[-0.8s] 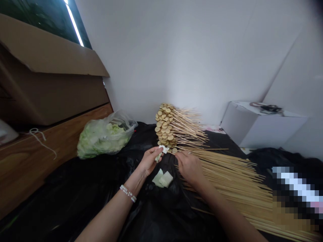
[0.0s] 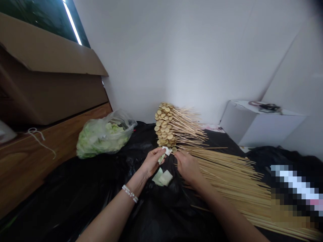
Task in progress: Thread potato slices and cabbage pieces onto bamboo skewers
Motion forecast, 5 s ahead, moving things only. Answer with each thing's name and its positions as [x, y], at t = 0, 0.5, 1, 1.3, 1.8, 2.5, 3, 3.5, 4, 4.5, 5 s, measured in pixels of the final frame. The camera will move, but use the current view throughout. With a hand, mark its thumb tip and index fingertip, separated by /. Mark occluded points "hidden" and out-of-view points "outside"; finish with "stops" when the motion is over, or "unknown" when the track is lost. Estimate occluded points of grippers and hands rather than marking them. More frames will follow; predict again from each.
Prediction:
white cabbage piece: [168, 151] [166, 151] [168, 152] [169, 153] [172, 150] [162, 147] [162, 146] [163, 147] [165, 148] stops
left hand: [167, 150]/[166, 150] [167, 149]/[165, 151] [168, 151]/[167, 153] [171, 155]/[169, 154] [167, 154]/[166, 150] [164, 147]/[162, 148] [164, 147]/[161, 148] [162, 146]/[162, 147] [163, 148]/[164, 149] stops

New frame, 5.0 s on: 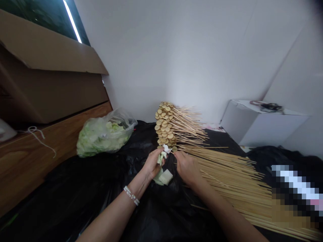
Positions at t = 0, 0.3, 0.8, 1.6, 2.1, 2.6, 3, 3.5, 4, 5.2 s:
white cabbage piece: [167, 149] [168, 149] [167, 147] [171, 148] [174, 147] [171, 149] [171, 151] [172, 153] stops
pale green cabbage piece: hidden hidden hidden [167, 157] [169, 153] [157, 144] [157, 143] [159, 144] stops
pale cabbage leaf piece: [160, 159] [161, 160] [160, 159] [163, 162] [164, 164] [154, 155] [154, 155] hidden hidden [154, 156]
left hand: [165, 148]/[165, 149] [167, 148]/[167, 149] [166, 147]/[166, 149] [167, 150]/[170, 151] [171, 153]/[171, 152] [158, 146]/[157, 145] [159, 145]/[157, 145] [161, 146]/[158, 145] [162, 146]/[158, 146] [157, 144]/[155, 146]

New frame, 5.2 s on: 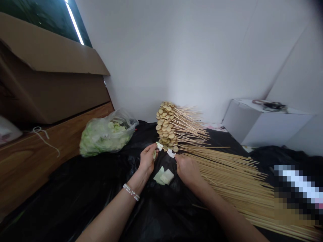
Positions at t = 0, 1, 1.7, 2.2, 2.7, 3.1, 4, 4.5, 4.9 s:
pale green cabbage piece: [159, 146] [161, 148] [161, 148] [162, 149] stops
left hand: [158, 144]/[157, 145] [159, 147]/[159, 147] [158, 146]/[158, 145] [159, 148]/[160, 146] [160, 148]/[160, 147] stops

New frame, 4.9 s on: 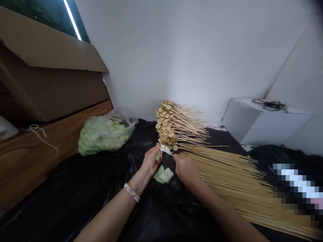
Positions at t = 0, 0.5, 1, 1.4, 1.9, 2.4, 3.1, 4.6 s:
white cabbage piece: [168, 151] [168, 150] [171, 151] [174, 146] [172, 150] [173, 146] [171, 149] [169, 153]
pale green cabbage piece: [164, 148] [162, 146] [166, 148] [168, 140] [167, 144] [167, 141] [164, 145] [162, 149]
pale green cabbage piece: hidden hidden hidden [166, 155] [170, 157] [172, 153] [155, 142] [155, 143]
pale cabbage leaf piece: [158, 156] [157, 153] [160, 156] [158, 155] [160, 156] [165, 158] [151, 153] [150, 152]
left hand: [161, 144]/[161, 148] [159, 142]/[160, 144] [161, 143]/[163, 146] [160, 145]/[166, 145] [164, 146]/[170, 145] [175, 155]/[174, 153] [156, 144]/[153, 145] [152, 142]/[151, 141]
right hand: [177, 159]/[174, 162] [177, 159]/[173, 159] [178, 157]/[174, 158] [178, 153]/[174, 151] [175, 156]/[174, 155] [177, 153]/[176, 154] [177, 153]/[173, 155] [175, 157]/[173, 161]

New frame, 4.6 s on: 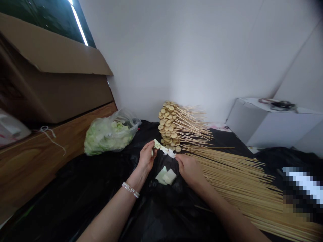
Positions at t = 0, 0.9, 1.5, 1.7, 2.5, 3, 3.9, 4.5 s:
bamboo skewer: [181, 160] [182, 160] [183, 161] [182, 161] [180, 157] [188, 153] [230, 135] [234, 142]
white cabbage piece: [172, 154] [173, 154] [173, 155] [172, 155] [169, 151] [174, 145] [221, 122] [224, 134]
pale green cabbage piece: [165, 150] [167, 150] [168, 151] [168, 151] [164, 149] [167, 142] [216, 117] [221, 130]
pale green cabbage piece: [157, 144] [161, 145] [164, 147] [164, 148] [158, 144] [162, 139] [212, 112] [219, 128]
pale cabbage leaf piece: [152, 153] [155, 155] [158, 156] [158, 156] [155, 154] [160, 158] [162, 160] [162, 160]
left hand: [155, 143]/[154, 142] [159, 145]/[158, 144] [162, 146]/[161, 145] [163, 146]/[162, 146] [161, 144]/[158, 144] [168, 149]/[167, 148] [171, 150]/[170, 150] [170, 150]/[170, 150]
right hand: [178, 158]/[176, 162] [179, 158]/[176, 161] [180, 160]/[177, 161] [180, 160]/[176, 162] [179, 157]/[177, 158] [186, 152]/[183, 154] [227, 137]/[224, 137] [229, 141]/[227, 140]

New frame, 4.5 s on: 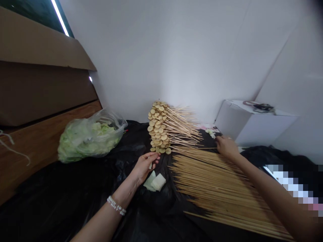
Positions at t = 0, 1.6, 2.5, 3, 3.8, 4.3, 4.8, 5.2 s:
pale cabbage leaf piece: [151, 165] [156, 154] [165, 158] [166, 156] [166, 158] [167, 157] [167, 156] [169, 155]
left hand: [160, 154]/[160, 154] [156, 154]/[154, 147] [164, 157]/[167, 153] [167, 158]/[169, 154] [165, 156]/[167, 151] [163, 155]/[165, 153] [164, 158]/[165, 153] [166, 159]/[167, 153]
right hand: [218, 142]/[216, 141] [241, 178]/[236, 174] [166, 161]/[167, 161] [168, 159]/[167, 161] [169, 161]/[166, 162] [169, 155]/[169, 156] [171, 154]/[169, 157] [172, 154]/[172, 157]

